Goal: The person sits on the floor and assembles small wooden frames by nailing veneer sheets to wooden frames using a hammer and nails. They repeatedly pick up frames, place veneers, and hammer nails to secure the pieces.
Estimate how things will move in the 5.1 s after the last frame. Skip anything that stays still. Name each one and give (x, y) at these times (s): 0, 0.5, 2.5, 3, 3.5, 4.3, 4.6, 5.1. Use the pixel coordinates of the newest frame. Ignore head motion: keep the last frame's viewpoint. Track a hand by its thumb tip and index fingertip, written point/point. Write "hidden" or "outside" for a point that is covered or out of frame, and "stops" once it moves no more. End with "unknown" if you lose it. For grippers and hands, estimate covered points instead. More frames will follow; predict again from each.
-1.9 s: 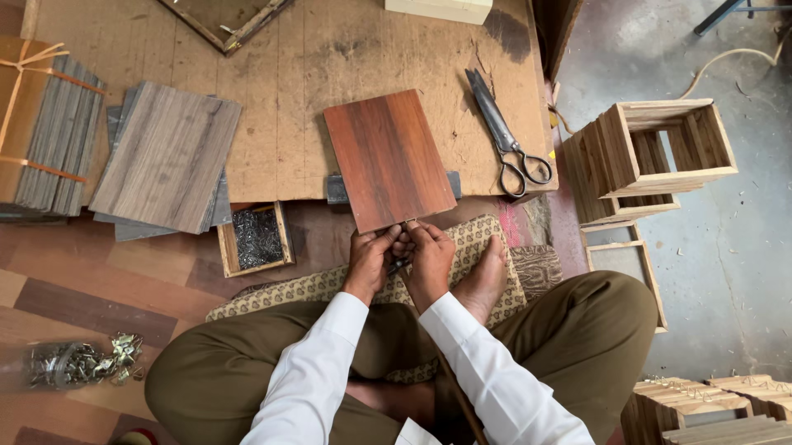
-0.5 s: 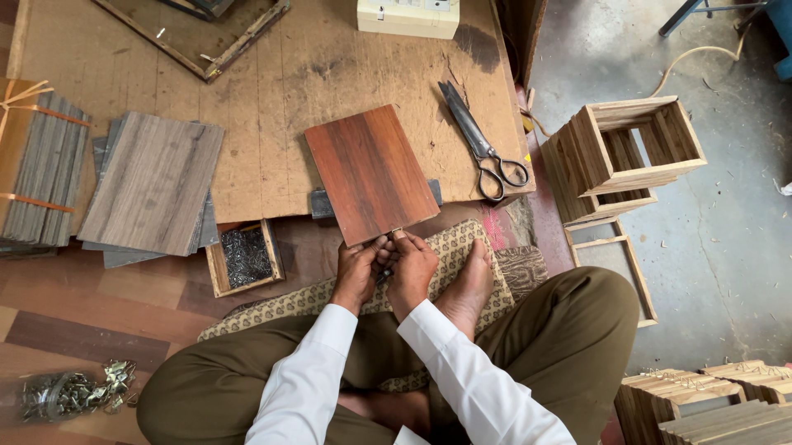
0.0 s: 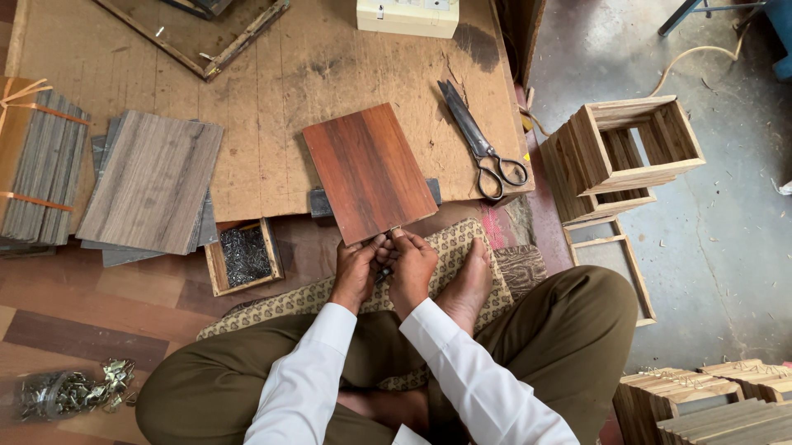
wooden frame with red-brown veneer back: (370, 173) (370, 170) (370, 170) (370, 170) (370, 170) (354, 148) (354, 141) (352, 138)
small wooden-handled hammer: (422, 345) (422, 345) hidden hidden hidden (469, 277) (460, 272) (462, 268)
left hand: (380, 235)/(380, 229) (356, 246)/(345, 225) unknown
right hand: (397, 231)/(391, 232) (414, 233)/(406, 233) unknown

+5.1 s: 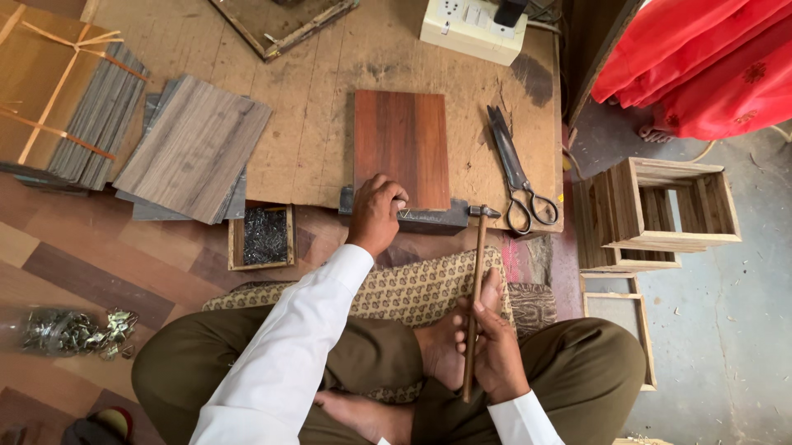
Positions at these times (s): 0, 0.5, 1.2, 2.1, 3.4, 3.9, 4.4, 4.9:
wooden frame with red-brown veneer back: (401, 150) (400, 150) (400, 149) (399, 150) (410, 135) (502, 227) (649, 348) (627, 344)
small wooden-handled hammer: (476, 297) (445, 269) (441, 266) (455, 261) (467, 305) stops
left hand: (398, 202)/(400, 202) (402, 205)/(403, 204) (400, 205)/(400, 204) (383, 200)/(385, 198) (400, 179)/(409, 182) (479, 188)/(481, 186) (436, 273)/(438, 267) (398, 316)/(397, 309)
right hand: (480, 304)/(462, 303) (452, 304)/(457, 292) (448, 299)/(456, 285) (457, 300)/(467, 283) (488, 319)/(504, 303) (594, 310)/(591, 283) (693, 415)/(692, 409) (670, 346)/(686, 350)

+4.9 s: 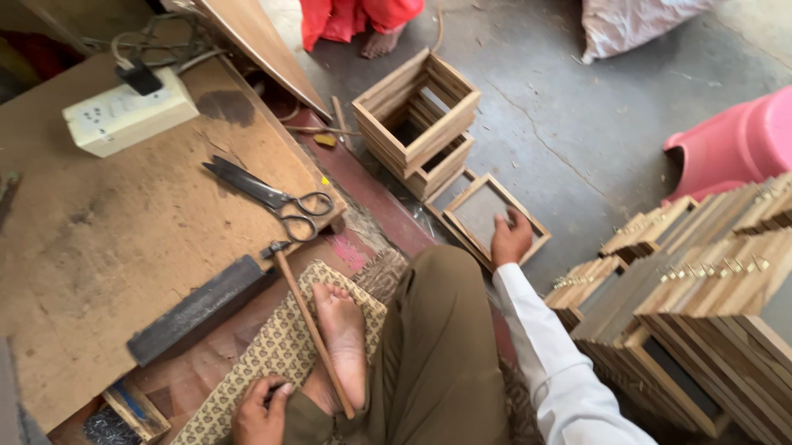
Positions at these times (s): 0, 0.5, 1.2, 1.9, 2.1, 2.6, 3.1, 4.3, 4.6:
empty light wooden frame: (417, 99) (417, 103) (224, 207) (192, 323) (195, 317) (198, 303) (189, 302) (230, 363) (190, 326)
left hand: (286, 387)/(281, 381) (293, 384)/(290, 383) (285, 377)/(283, 371) (195, 392)/(196, 384) (186, 392)/(180, 383) (160, 397)/(157, 379) (145, 400)/(137, 388) (136, 417)/(131, 389) (111, 386)/(91, 366)
right hand: (497, 212)/(510, 204) (393, 154)/(401, 149) (252, 288)/(242, 260) (241, 340)/(225, 313) (270, 299)/(260, 275) (269, 295)/(266, 280) (265, 304)/(260, 288) (269, 294)/(254, 288) (258, 304)/(249, 285)

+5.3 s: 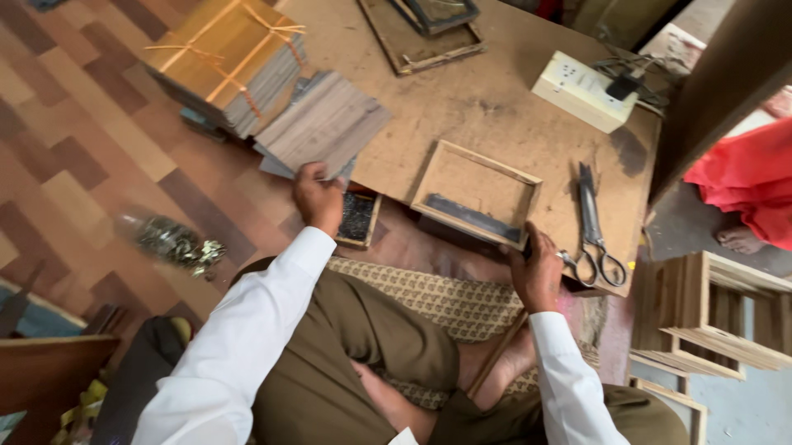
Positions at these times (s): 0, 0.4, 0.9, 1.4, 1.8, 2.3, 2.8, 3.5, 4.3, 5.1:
small wooden-handled hammer: (512, 330) (517, 326) (520, 355) (461, 376) (462, 379) (461, 386) stops
grey-brown woodgrain veneer sheet: (323, 127) (320, 129) (322, 128) (324, 131) (322, 134) (443, 149) (473, 186) (474, 193) (482, 191) (482, 189)
left hand: (348, 177)/(330, 164) (324, 179)/(309, 181) (303, 182)/(304, 180) (307, 178)/(307, 181) (292, 176)/(294, 181) (374, 173)/(372, 164) (415, 203)/(410, 185) (419, 210)/(413, 193) (412, 211)/(421, 209) (413, 206)/(421, 206)
right hand: (504, 247)/(530, 224) (501, 310)/(539, 288) (508, 364)/(526, 336) (456, 386)/(464, 357) (454, 385)/(466, 359) (504, 315)/(520, 297) (517, 250)/(529, 232) (514, 255)/(524, 235) (522, 248)/(533, 235) (524, 244)/(532, 236)

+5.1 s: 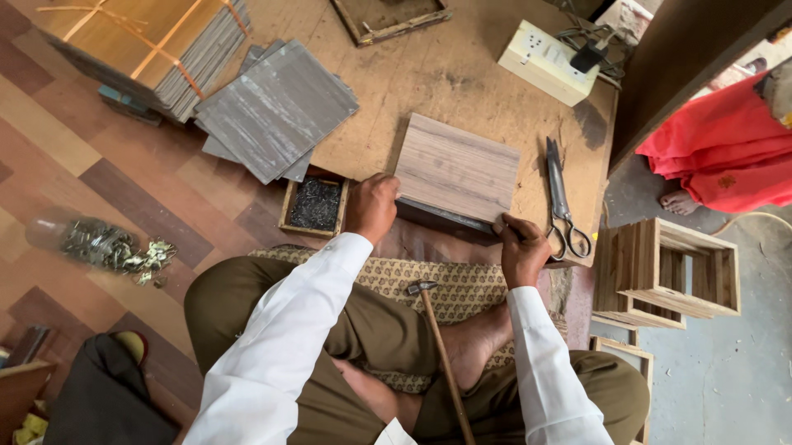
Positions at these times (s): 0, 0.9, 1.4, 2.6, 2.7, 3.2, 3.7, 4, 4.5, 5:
small wooden-handled hammer: (444, 366) (444, 366) (444, 366) (444, 366) (444, 366) (444, 366) (444, 366) (444, 366) (472, 350) (512, 300)
left hand: (385, 191)/(394, 191) (395, 193)/(392, 183) (391, 192)/(388, 184) (322, 218)/(327, 214) (323, 214)/(328, 213) (363, 196)/(365, 189) (496, 204)/(498, 204) (488, 208)/(491, 209) (492, 212)/(492, 211) (491, 215)/(493, 214)
right hand: (499, 225)/(506, 216) (506, 224)/(507, 217) (518, 227)/(517, 220) (500, 222)/(503, 216) (500, 222)/(503, 217) (496, 220)/(501, 215) (498, 222)/(501, 216) (500, 239)/(507, 224) (467, 380)/(476, 355) (510, 332)/(507, 320)

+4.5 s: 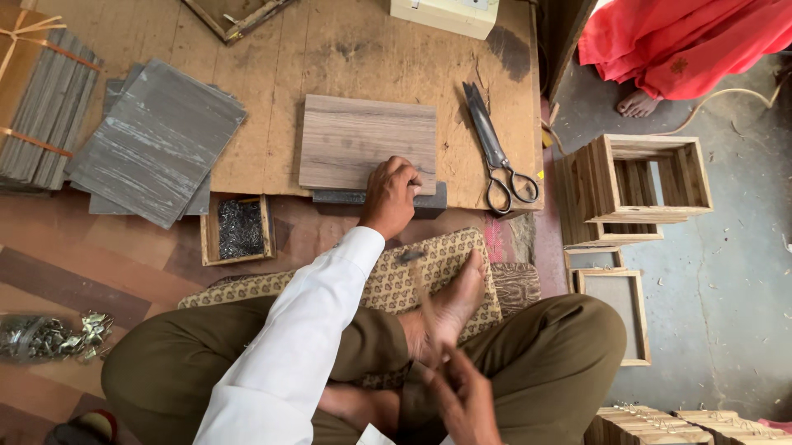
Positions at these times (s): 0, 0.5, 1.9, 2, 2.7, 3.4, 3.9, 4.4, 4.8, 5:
small wooden-handled hammer: (434, 334) (462, 271) (462, 258) (468, 251) (467, 247) (481, 257) (452, 248) (413, 241) stops
left hand: (416, 186)/(415, 186) (417, 189)/(419, 187) (408, 189)/(415, 185) (411, 187)/(416, 188) (398, 186)/(399, 186) (396, 183)/(398, 182) (305, 192)/(310, 181) (318, 192)/(316, 187) (317, 193)/(316, 185) (251, 219)/(254, 213)
right hand: (430, 369)/(437, 338) (461, 308)/(460, 294) (471, 295)/(477, 277) (474, 296)/(481, 276) (475, 293)/(482, 275) (476, 299)/(482, 280) (462, 289)/(466, 273) (426, 279)/(431, 261) stops

